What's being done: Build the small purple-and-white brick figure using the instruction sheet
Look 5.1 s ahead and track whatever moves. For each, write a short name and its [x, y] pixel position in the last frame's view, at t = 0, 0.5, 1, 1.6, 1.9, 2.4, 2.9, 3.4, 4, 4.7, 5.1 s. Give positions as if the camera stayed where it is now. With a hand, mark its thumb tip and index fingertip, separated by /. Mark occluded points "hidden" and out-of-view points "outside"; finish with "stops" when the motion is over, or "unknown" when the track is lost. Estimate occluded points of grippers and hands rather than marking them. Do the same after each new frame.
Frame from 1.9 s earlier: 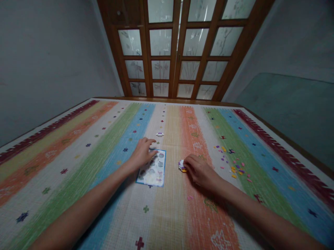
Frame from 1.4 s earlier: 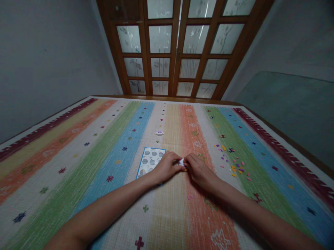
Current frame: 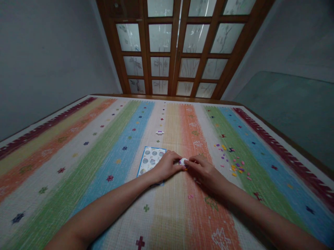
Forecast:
blue-bordered instruction sheet: [151, 164] [151, 164] [152, 166] [157, 165] [168, 165] [183, 177] [185, 183] [185, 186] [163, 165] [168, 169] [168, 168]
left hand: [187, 169]/[185, 163] [187, 168]/[185, 164] [164, 156]/[162, 148] [153, 154]/[150, 150] [161, 153]/[157, 146] [174, 160]/[169, 147] [176, 164]/[170, 149] [176, 167]/[171, 152] [158, 152]/[153, 137] [163, 154]/[158, 141] [163, 153]/[160, 141]
right hand: [194, 171]/[183, 164] [191, 168]/[183, 166] [204, 174]/[200, 176] [202, 183]/[201, 188] [201, 183]/[201, 188] [202, 184]/[200, 187] [202, 183]/[200, 188] [202, 183]/[198, 185] [202, 184]/[201, 188] [202, 184]/[201, 187] [202, 181]/[200, 184]

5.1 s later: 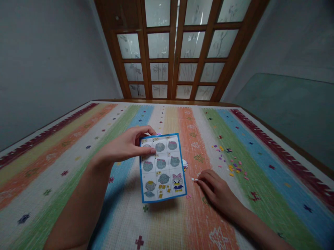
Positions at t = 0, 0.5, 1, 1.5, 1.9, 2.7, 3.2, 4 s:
blue-bordered instruction sheet: [162, 167] [162, 167] [161, 167] [161, 167] [160, 167] [157, 162] [155, 180] [155, 180]
small white brick: [193, 179] hidden hidden hidden hidden [192, 179] [183, 160] [182, 160]
left hand: [158, 153]/[155, 142] [158, 153]/[156, 143] [157, 153]/[155, 143] [156, 152]/[155, 142] [157, 153]/[155, 142] [154, 151]/[155, 143] [155, 162]/[156, 158] [185, 166]/[183, 165]
right hand: [199, 181]/[197, 184] [189, 176]/[183, 175] [189, 177]/[183, 175] [189, 177]/[184, 175] [190, 177]/[185, 175] [194, 178]/[192, 183] [184, 161]/[184, 165] [185, 161]/[185, 166]

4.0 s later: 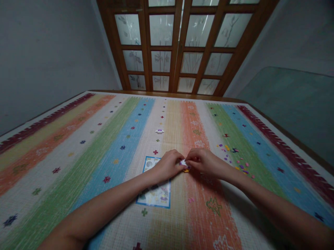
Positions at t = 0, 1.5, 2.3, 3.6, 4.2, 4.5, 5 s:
right hand: [188, 162]/[188, 167] [186, 162]/[191, 160] [203, 175]/[203, 176] [189, 163]/[184, 165] [190, 164]/[184, 167] stops

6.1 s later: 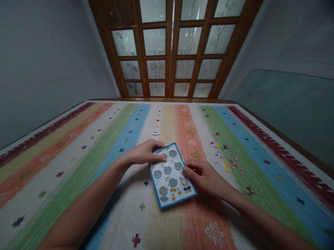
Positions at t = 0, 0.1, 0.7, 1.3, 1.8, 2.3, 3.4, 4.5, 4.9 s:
blue-bordered instruction sheet: [171, 174] [174, 170] [179, 166] [178, 167] [165, 158] [151, 170] [150, 179] stops
tiny pink brick: [186, 193] [186, 193] [186, 193] [186, 193] [186, 193] [186, 193] [185, 160] stops
left hand: [168, 162]/[165, 159] [172, 157]/[168, 154] [173, 150]/[166, 157] [172, 152]/[164, 159] [160, 148]/[154, 153] [150, 159]/[147, 165] [184, 199]/[183, 198] [180, 164]/[180, 164] [180, 164]/[180, 164]
right hand: [182, 169]/[180, 176] [181, 168]/[180, 177] [191, 166]/[191, 179] [190, 170]/[184, 179] [196, 164]/[193, 173] [186, 193]/[185, 197] [186, 159]/[184, 161] [184, 160]/[182, 164] [184, 160]/[182, 163]

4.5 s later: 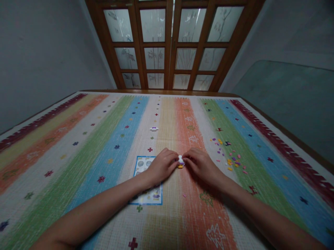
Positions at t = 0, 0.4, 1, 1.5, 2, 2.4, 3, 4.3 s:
tiny pink brick: [184, 196] [184, 196] [184, 196] [184, 196] [184, 196] [184, 196] [184, 196] [187, 181]
left hand: [180, 163]/[180, 163] [180, 163]/[180, 162] [181, 163]/[180, 163] [181, 163]/[180, 164] [181, 163]/[180, 164] [181, 163]/[181, 164] [181, 163]/[181, 164] [180, 185]/[183, 191]
right hand: [184, 158]/[182, 162] [185, 159]/[182, 162] [184, 158]/[183, 163] [183, 159]/[183, 161] [184, 160]/[184, 160] [185, 160]/[184, 160] [186, 159]/[185, 160] [186, 182]/[188, 185]

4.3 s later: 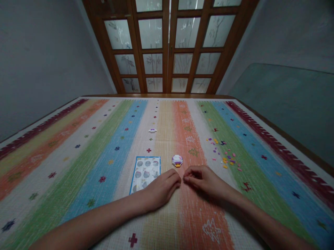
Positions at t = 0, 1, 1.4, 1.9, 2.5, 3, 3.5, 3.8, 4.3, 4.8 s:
tiny pink brick: [184, 178] [175, 173] [174, 171] [172, 158] [176, 156] [176, 156] [176, 156] hidden hidden hidden
left hand: [177, 183]/[180, 188] [175, 172]/[179, 172] [173, 170]/[176, 171] [171, 158]/[173, 161] [173, 158]/[176, 161] [174, 159]/[176, 161] [173, 158]/[176, 161] [174, 160]/[175, 159] [177, 163]/[174, 162] [178, 170]/[184, 153]
right hand: [183, 179]/[185, 183] [175, 172]/[174, 179] [174, 171]/[174, 179] [184, 163]/[179, 163] [181, 160]/[177, 159] [181, 160]/[177, 159] [181, 159]/[177, 158] [179, 158]/[177, 162] [179, 160]/[178, 164] [183, 159]/[182, 163]

